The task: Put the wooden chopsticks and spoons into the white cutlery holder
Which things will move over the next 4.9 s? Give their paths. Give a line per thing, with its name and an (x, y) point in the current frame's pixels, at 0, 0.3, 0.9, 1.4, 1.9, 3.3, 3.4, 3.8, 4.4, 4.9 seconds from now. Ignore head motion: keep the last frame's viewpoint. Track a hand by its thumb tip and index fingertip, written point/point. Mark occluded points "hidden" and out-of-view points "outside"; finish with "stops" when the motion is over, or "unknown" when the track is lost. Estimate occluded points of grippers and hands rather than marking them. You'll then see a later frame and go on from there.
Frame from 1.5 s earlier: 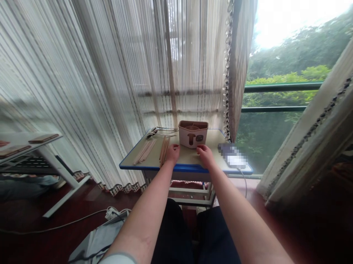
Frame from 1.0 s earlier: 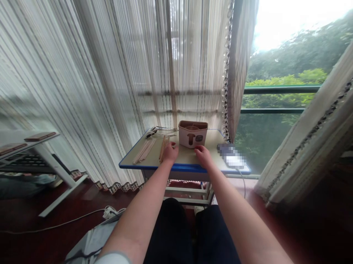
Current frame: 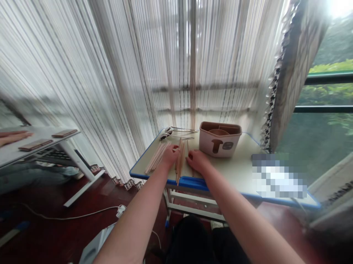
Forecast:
wooden chopstick: (189, 154) (194, 153) (188, 148) (179, 146) (202, 128) (247, 90) (246, 88) (238, 92) (229, 90) (231, 97)
left hand: (179, 149)/(179, 147) (179, 149)/(180, 149) (178, 147)/(179, 148) (174, 145)/(176, 146) (202, 123)/(200, 123) (239, 101)/(240, 101) (239, 100)/(240, 100) (235, 100)/(236, 100) (227, 98)/(226, 98) (229, 103)/(228, 102)
right hand: (187, 157)/(189, 157) (193, 159)/(196, 160) (192, 155)/(192, 158) (186, 158)/(185, 162) (206, 149)/(203, 149) (234, 115)/(231, 112) (233, 115)/(230, 112) (232, 117)/(229, 116) (234, 123)/(230, 120) (233, 124)/(231, 122)

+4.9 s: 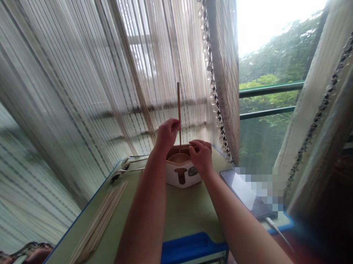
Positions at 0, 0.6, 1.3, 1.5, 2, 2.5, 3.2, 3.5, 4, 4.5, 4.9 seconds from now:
wooden chopstick: (179, 119) (177, 134) (179, 136) (179, 136) (178, 138) (179, 138) (202, 133) stops
wooden chopstick: hidden hidden hidden hidden hidden hidden hidden hidden (142, 211) (146, 213) (156, 212)
left hand: (180, 125)/(181, 124) (179, 142)/(181, 142) (181, 137)/(181, 137) (181, 141)/(182, 141) (180, 147)/(181, 144) (177, 149)/(178, 145) (155, 120)/(147, 117) (127, 163)/(121, 160) (139, 206)/(137, 197) (140, 208)/(140, 202) (137, 206)/(139, 202)
right hand: (192, 146)/(189, 143) (194, 146)/(191, 144) (196, 150)/(192, 144) (196, 151)/(192, 144) (199, 152)/(193, 145) (200, 151)/(194, 144) (185, 160)/(184, 152) (151, 197)/(143, 192) (154, 206)/(142, 204) (149, 208)/(148, 207) (152, 208)/(163, 202)

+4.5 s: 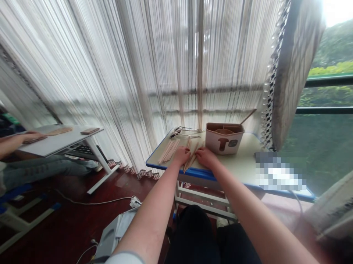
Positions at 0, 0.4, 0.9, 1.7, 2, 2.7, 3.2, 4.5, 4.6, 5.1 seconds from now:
wooden chopstick: (194, 155) (199, 157) (200, 153) (193, 145) (212, 119) (267, 95) (252, 98) (256, 102) (256, 100) (244, 101)
left hand: (190, 152)/(190, 150) (189, 151)/(189, 150) (189, 148)/(188, 147) (190, 141)/(189, 138) (214, 123)/(214, 122) (261, 101)/(261, 101) (251, 103)/(253, 101) (254, 105)/(255, 105) (252, 105)/(253, 104) (243, 105)/(242, 105)
right hand: (196, 153)/(194, 153) (198, 154)/(203, 155) (200, 153)/(202, 156) (197, 152)/(197, 154) (216, 137)/(214, 135) (245, 119)/(243, 117) (241, 120)/(240, 118) (243, 122)/(241, 120) (243, 122)/(240, 120) (242, 124)/(238, 121)

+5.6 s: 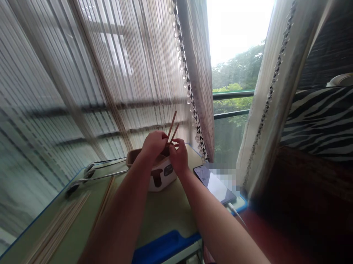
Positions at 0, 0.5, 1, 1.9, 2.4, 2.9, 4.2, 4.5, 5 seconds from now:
wooden chopstick: (174, 133) (168, 133) (159, 133) (150, 135) (147, 136) (146, 139) stops
wooden chopstick: (170, 131) (166, 132) (156, 132) (147, 135) (145, 137) stops
wooden chopstick: hidden hidden hidden hidden hidden hidden (100, 242) (120, 243) (121, 250)
left hand: (167, 139)/(168, 139) (166, 141)/(167, 140) (160, 136)/(160, 135) (153, 140)/(151, 139) (151, 139)/(151, 138) unknown
right hand: (173, 146)/(173, 141) (174, 147)/(170, 144) (171, 149)/(167, 149) (173, 148)/(171, 146) (172, 147)/(170, 146) (171, 146)/(171, 141) (115, 232)/(110, 225) (120, 226)/(133, 213) (120, 230)/(128, 234)

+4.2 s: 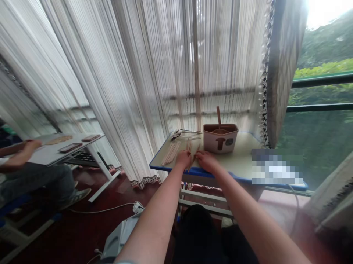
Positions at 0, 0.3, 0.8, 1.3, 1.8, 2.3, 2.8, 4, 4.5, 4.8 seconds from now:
wooden chopstick: (195, 158) (203, 162) (205, 163) (212, 140) (228, 100) (225, 105) (223, 113) (220, 115) stops
left hand: (190, 156)/(191, 154) (191, 157)/(192, 155) (191, 155)/(192, 154) (208, 127)/(207, 126) (231, 94)/(230, 93) (228, 98)/(227, 97) (223, 103)/(224, 104) (222, 110)/(221, 110) (220, 116)/(218, 115) (195, 118)/(195, 119)
right hand: (198, 159)/(194, 157) (201, 158)/(205, 157) (202, 158)/(204, 163) (212, 140)/(212, 143) (227, 113)/(225, 113) (224, 115)/(222, 116) (222, 123)/(221, 123) (221, 120)/(219, 121) (221, 121)/(219, 121) (219, 121)/(216, 116)

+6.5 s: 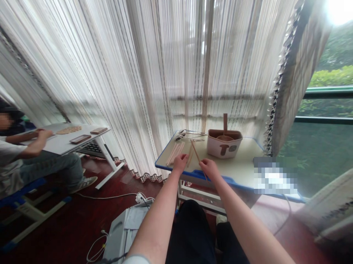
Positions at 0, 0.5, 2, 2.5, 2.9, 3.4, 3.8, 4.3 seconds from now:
wooden chopstick: (199, 161) (212, 135) (228, 117) (226, 125) stops
left hand: (189, 155)/(189, 157) (211, 131)/(211, 131) (231, 114)/(230, 111) (227, 115)/(226, 110) (227, 117)/(226, 108) (228, 122)/(228, 121) stops
right hand: (201, 163)/(200, 165) (217, 146)/(216, 146) (231, 130)/(228, 130) (229, 131)/(226, 130) (228, 130)/(226, 129) (229, 130)/(227, 130) stops

